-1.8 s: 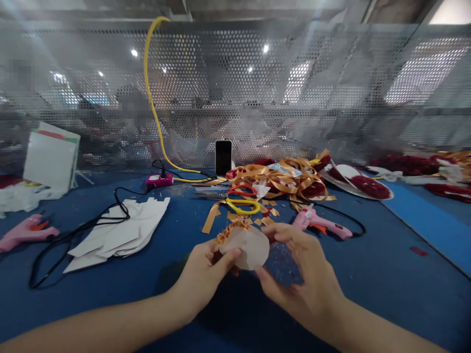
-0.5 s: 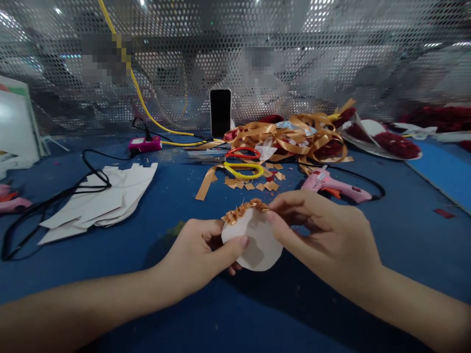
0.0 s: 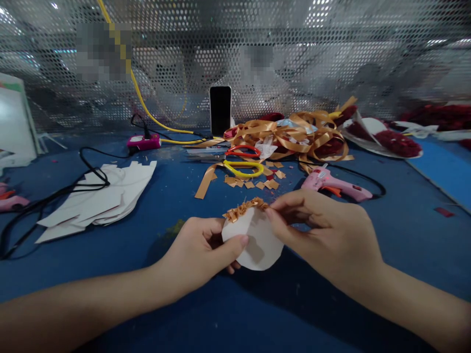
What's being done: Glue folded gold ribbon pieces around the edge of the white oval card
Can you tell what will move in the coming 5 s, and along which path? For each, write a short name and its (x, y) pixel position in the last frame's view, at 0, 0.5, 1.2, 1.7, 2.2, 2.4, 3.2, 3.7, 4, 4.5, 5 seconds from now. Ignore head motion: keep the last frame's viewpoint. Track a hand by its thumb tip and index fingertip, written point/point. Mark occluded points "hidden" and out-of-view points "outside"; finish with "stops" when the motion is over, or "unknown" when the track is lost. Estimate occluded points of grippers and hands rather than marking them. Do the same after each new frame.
white oval card with gold ribbon trim: (252, 237) (252, 230) (257, 228) (257, 229) (256, 230) (256, 230) (254, 231) (245, 231) (241, 230) (241, 263) (210, 244)
left hand: (250, 242)/(239, 254) (249, 235)/(241, 247) (247, 229)/(240, 249) (248, 231)/(242, 250) (248, 232)/(241, 245) (249, 232)/(244, 243) (247, 234)/(241, 243) (237, 224)/(240, 225) (229, 221)/(237, 217) (237, 232)/(235, 232) (200, 187)/(208, 190)
right hand: (273, 213)/(273, 214) (274, 211)/(271, 198) (270, 214)/(265, 214) (265, 218)/(262, 210) (281, 201)/(266, 211) (272, 207)/(263, 210) (267, 210)/(261, 210) (260, 216)/(255, 210) (264, 204)/(262, 214) (303, 167)/(303, 189) (303, 169)/(303, 187)

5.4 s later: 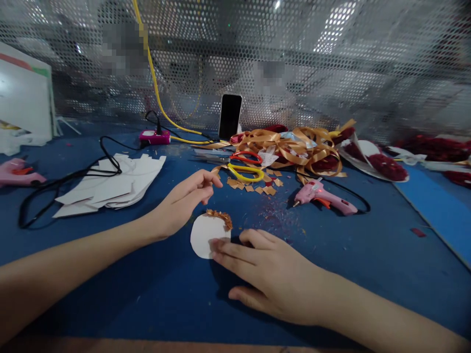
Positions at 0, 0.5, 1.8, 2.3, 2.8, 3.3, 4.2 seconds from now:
gold ribbon strip: (213, 176) (213, 176) (213, 176) (213, 176) (213, 176) (213, 176) (205, 169)
left hand: (211, 189)/(218, 189) (214, 181)/(214, 178) (201, 185)/(206, 187) (204, 186)/(202, 186) (205, 184)/(201, 182) (205, 185)/(203, 187) (200, 173)/(196, 179)
right hand: (231, 295)/(210, 257) (233, 291)/(211, 259) (251, 232)/(241, 232) (225, 184)/(223, 184) (215, 177)/(215, 169) (215, 177)/(215, 169) (211, 177)/(220, 178)

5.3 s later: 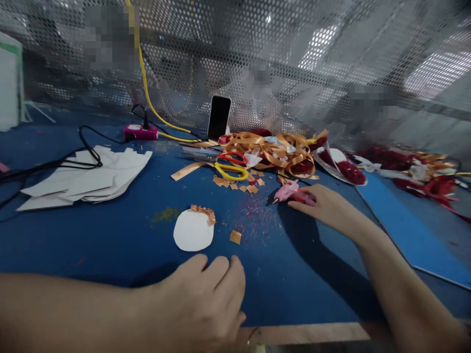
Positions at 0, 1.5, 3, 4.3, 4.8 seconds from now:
pink hot glue gun: (293, 193) (263, 202) (267, 202) (267, 201) (280, 198)
left hand: (245, 309)/(247, 271) (237, 291)/(237, 251) (233, 288)/(237, 260) stops
right hand: (290, 200)/(296, 199) (264, 214)/(268, 208) (270, 212)/(273, 208) (272, 209)/(272, 204) (281, 201)/(285, 178)

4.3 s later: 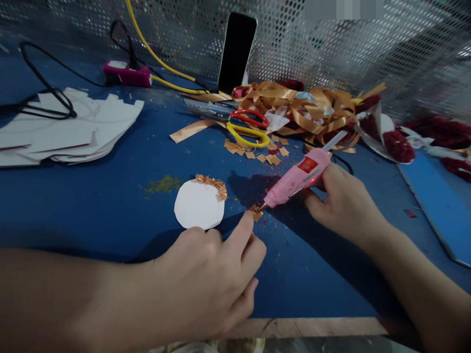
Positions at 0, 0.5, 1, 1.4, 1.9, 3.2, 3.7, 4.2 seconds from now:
small gold ribbon piece: (256, 212) (256, 212) (256, 212) (256, 212) (256, 212) (274, 209) (263, 210) (261, 207)
pink hot glue gun: (300, 176) (329, 173) (309, 157) stops
left hand: (249, 274)/(253, 242) (252, 277)/(252, 243) (247, 274)/(252, 240) (248, 275)/(252, 240) (257, 282)/(251, 242) (251, 222)/(260, 188) (255, 208)/(251, 233) (251, 210)/(256, 228)
right hand: (303, 186)/(303, 181) (320, 178)/(340, 144) (296, 185)/(294, 178) (281, 216)/(269, 216) (272, 214)/(265, 213) (286, 195)/(280, 199) (273, 200)/(269, 205) (271, 202)/(264, 197)

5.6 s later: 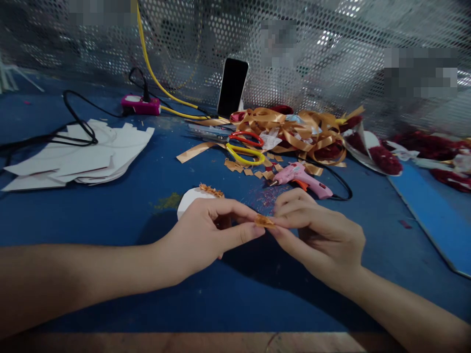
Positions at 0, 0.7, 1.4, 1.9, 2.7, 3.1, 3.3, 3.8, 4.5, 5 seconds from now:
small gold ribbon piece: (264, 222) (266, 227) (264, 233) (267, 221) (269, 236) (267, 242) (268, 254) (267, 239) (263, 227) (264, 236)
left hand: (265, 229)/(261, 226) (262, 231)/(261, 231) (257, 234)/(262, 236) (254, 233)/(267, 222) (266, 235)/(265, 239) (260, 240)/(258, 245) (259, 253)/(259, 260) (265, 240)/(265, 245) (258, 224)/(254, 235) (263, 235)/(256, 246)
right hand: (270, 227)/(267, 227) (271, 229)/(272, 236) (267, 233)/(269, 237) (271, 219)/(274, 226) (273, 229)/(273, 234) (269, 236)/(269, 235) (263, 255)/(253, 237) (270, 241)/(268, 242) (274, 233)/(265, 212) (267, 236)/(263, 238)

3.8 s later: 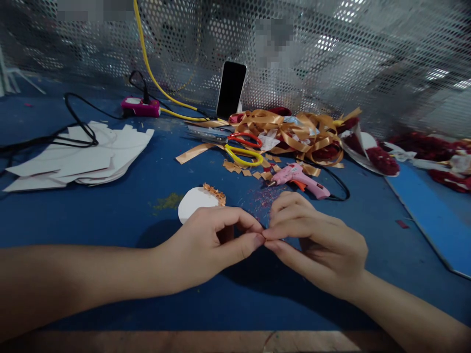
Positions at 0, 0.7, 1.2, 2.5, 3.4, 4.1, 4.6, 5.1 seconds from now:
small gold ribbon piece: (263, 237) (260, 226) (261, 235) (259, 222) (258, 222) (258, 217) (252, 206) (245, 193)
left hand: (262, 239)/(262, 244) (255, 223)/(251, 233) (260, 234)/(253, 245) (253, 219)/(251, 235) (256, 227)/(252, 230) (254, 219)/(251, 222) (253, 207)/(247, 214) (245, 193)/(239, 207)
right hand: (267, 239)/(265, 240) (271, 232)/(261, 211) (264, 235)/(259, 236) (273, 223)/(262, 208) (267, 226)/(264, 224) (268, 224)/(266, 223) (284, 187)/(273, 206) unknown

